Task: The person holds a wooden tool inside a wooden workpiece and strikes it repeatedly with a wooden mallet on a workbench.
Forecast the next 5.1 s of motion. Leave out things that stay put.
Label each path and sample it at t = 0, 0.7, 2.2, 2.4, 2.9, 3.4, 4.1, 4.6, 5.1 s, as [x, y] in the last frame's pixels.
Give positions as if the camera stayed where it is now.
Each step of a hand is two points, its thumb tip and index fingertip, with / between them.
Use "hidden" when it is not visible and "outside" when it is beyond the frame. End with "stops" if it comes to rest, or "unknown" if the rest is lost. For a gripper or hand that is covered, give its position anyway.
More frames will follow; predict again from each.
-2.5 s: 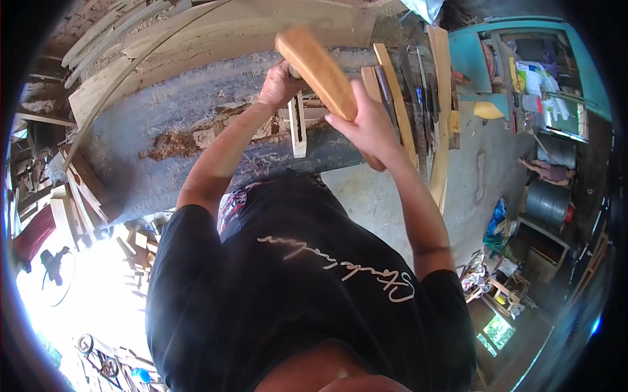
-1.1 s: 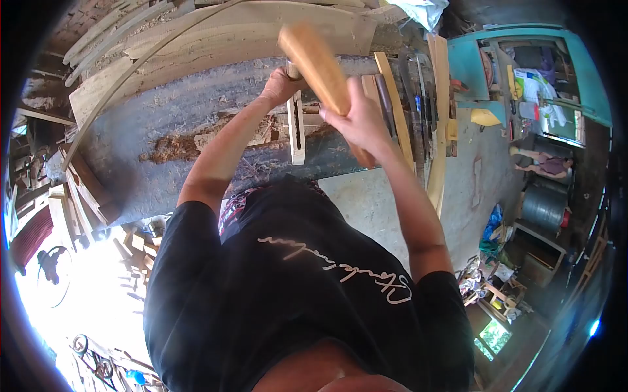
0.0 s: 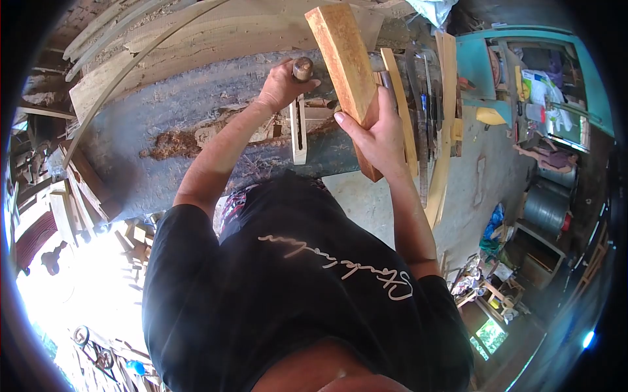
wooden block mallet: [353, 86] [349, 104] [357, 108] [357, 108] [358, 111] [367, 101] [363, 89] [362, 88] [382, 68]
wooden-handled chisel: [300, 73] [289, 82] [259, 115] [280, 105] [288, 91] [292, 83] [296, 78] [297, 76] [298, 73]
left hand: [317, 82]/[307, 68] [311, 89]/[301, 77] [284, 108]/[274, 105] [302, 103]/[290, 98] [310, 91]/[298, 85] [313, 87]/[302, 78] [316, 83]/[305, 72] stops
right hand: [340, 115]/[365, 93] [334, 145]/[361, 114] [352, 121]/[369, 112] [352, 122]/[369, 114] [351, 125]/[367, 115] [361, 118]/[375, 112] [356, 106]/[370, 98] [356, 106]/[369, 96] [370, 94]/[387, 81]

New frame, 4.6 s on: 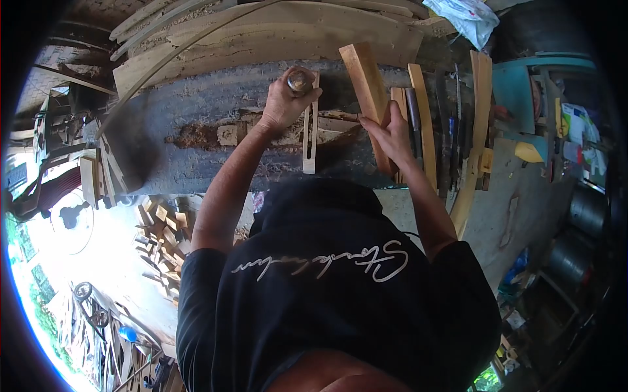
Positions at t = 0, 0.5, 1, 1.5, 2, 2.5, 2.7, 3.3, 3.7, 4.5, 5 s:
wooden block mallet: [371, 102] [380, 78] [375, 72] [367, 84] [363, 75] [347, 75] [332, 89] [349, 80] [353, 90] [361, 84] [367, 83]
wooden-handled chisel: [299, 84] [302, 81] [302, 81] [300, 83] [301, 84] [296, 83] [294, 82] [280, 78] [289, 88] [303, 82] [298, 78]
left hand: [318, 91]/[310, 81] [319, 88]/[309, 77] [318, 93]/[303, 71] [315, 93]/[305, 79] [316, 92]/[306, 78] [312, 92]/[303, 78] [315, 92]/[305, 78] [298, 83]/[291, 74] [305, 98]/[302, 87] [317, 93]/[311, 78] [313, 91]/[303, 72]
right hand: [362, 120]/[379, 111] [364, 106]/[386, 93] [363, 105]/[390, 80] [356, 119]/[376, 92] [353, 113]/[376, 84] [345, 111]/[364, 83] [339, 116]/[352, 88] [339, 102]/[358, 82] [347, 114]/[365, 94] [346, 123]/[369, 86] [353, 119]/[380, 85]

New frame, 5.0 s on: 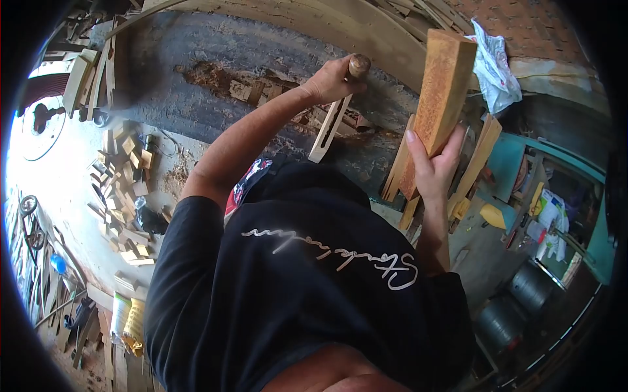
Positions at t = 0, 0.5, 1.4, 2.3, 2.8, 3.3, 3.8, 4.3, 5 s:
wooden block mallet: [436, 110] [419, 111] [382, 99] [367, 177] [376, 162] [434, 88] [385, 93] [400, 95] [393, 102]
wooden-handled chisel: [355, 69] [354, 74] [329, 58] [338, 74] [337, 65] [339, 63] [334, 67] [334, 86] [332, 83]
left hand: [363, 87]/[362, 66] [360, 89]/[361, 72] [346, 74]/[341, 58] [349, 90]/[353, 79] [354, 83]/[346, 64] [353, 80]/[342, 61] [353, 84]/[346, 68] [350, 100]/[350, 88] [351, 98]/[350, 86]
right hand: [411, 132]/[442, 116] [398, 134]/[425, 118] [377, 119]/[397, 97] [360, 184]/[376, 165] [372, 178]/[386, 159] [413, 116]/[443, 95] [377, 115]/[396, 95] [387, 110]/[406, 98] [381, 114]/[400, 104]

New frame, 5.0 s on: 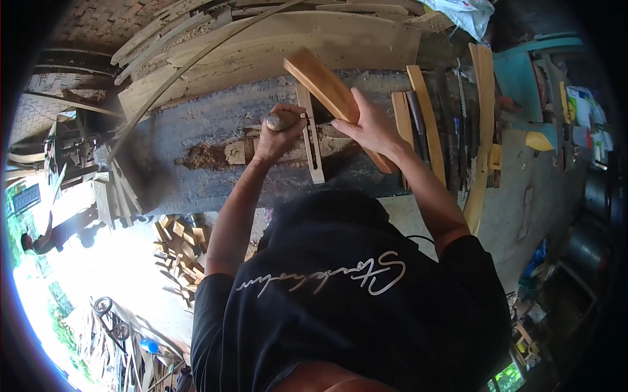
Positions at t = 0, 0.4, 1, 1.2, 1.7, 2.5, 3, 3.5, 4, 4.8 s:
wooden block mallet: [341, 105] [328, 107] [336, 107] [340, 119] [345, 109] [367, 121] [420, 126] [393, 141] [384, 122] [363, 136]
wooden-handled chisel: [282, 122] [277, 107] [290, 150] [280, 155] [282, 119] [317, 120] [347, 131] [342, 127] [329, 118] [279, 107]
left hand: [305, 124]/[300, 113] [306, 112]/[303, 95] [310, 147]/[308, 137] [305, 148]/[299, 136] [304, 125]/[294, 113] [322, 128]/[317, 109] [341, 138]/[341, 119] [339, 132]/[337, 116] [326, 126]/[323, 111] [297, 112]/[286, 100]
right hand: [336, 124]/[350, 102] [336, 134]/[342, 95] [329, 125]/[343, 99] [340, 136]/[346, 116] [334, 130]/[350, 104] [358, 175]/[371, 134] [389, 168]/[409, 135] [376, 177]/[392, 148] [354, 163]/[372, 133] [349, 158]/[366, 140]

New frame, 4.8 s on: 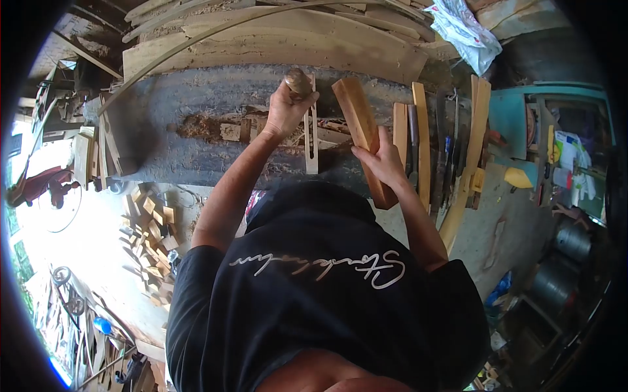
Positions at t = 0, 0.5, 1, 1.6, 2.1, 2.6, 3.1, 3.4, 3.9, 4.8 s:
wooden block mallet: [364, 135] [399, 102] [352, 99] [363, 109] [347, 126] [358, 102] [370, 139] stops
wooden-handled chisel: [298, 86] [307, 90] [307, 86] [311, 142] [294, 103] [303, 109] [240, 134] [232, 207] [211, 214] [217, 236]
left hand: [315, 95]/[306, 82] [321, 102]/[314, 87] [321, 97]/[315, 81] [319, 142]/[321, 126] [315, 109]/[308, 99] [319, 119]/[318, 109] [246, 143]/[239, 132] [240, 214]/[231, 209] [213, 231]/[210, 230] [212, 251]/[214, 247]
right hand: [354, 148]/[371, 135] [377, 134]/[402, 104] [346, 125]/[367, 99] [352, 129]/[372, 112] [343, 136]/[358, 123] [358, 124]/[378, 97] [360, 143]/[379, 135] [352, 159]/[362, 147] [313, 219]/[315, 212] [319, 241]/[324, 238]

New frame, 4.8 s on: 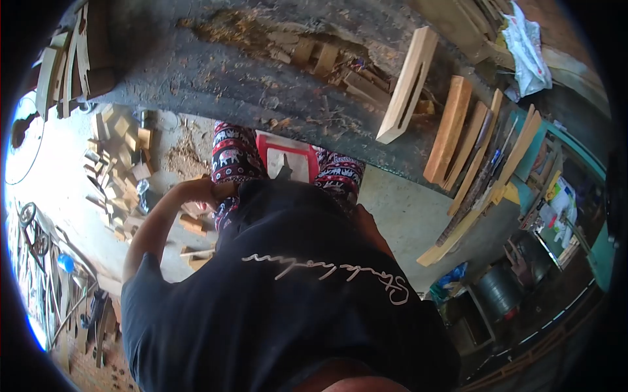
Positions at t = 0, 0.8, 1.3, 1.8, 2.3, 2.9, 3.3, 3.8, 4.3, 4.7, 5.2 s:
wooden block mallet: [447, 130] [447, 130] [447, 130] [447, 130] [450, 128] [458, 196] [462, 245] [395, 227] [424, 224] [384, 150] [385, 145]
wooden-handled chisel: [222, 190] [227, 186] [224, 198] [259, 191] [376, 231] [374, 193] [370, 171] [345, 154] [348, 149] [328, 151] [258, 136]
slotted wooden workpiece: [407, 85] [410, 81] [322, 104] [330, 110] [330, 110] [330, 110] [330, 110] [330, 110] [330, 110] [331, 113] [319, 106]
left hand: [215, 213]/[215, 204] [226, 206]/[224, 199] [228, 215]/[224, 205] [266, 201]/[264, 182] [376, 229]/[378, 227] [378, 198]/[376, 188] [383, 189]/[384, 172] [372, 175]/[374, 160] [368, 167]/[370, 156] [363, 163]/[346, 157] [267, 117]/[270, 130]
right hand: [350, 213]/[354, 210] [392, 116]/[416, 105] [351, 159]/[359, 144] [379, 163]/[398, 146] [439, 134]/[459, 139] [442, 208]/[451, 188] [421, 260]/[453, 235] [381, 261]/[410, 237] [396, 254]/[432, 232] [375, 163]/[400, 158] [371, 161]/[400, 154]

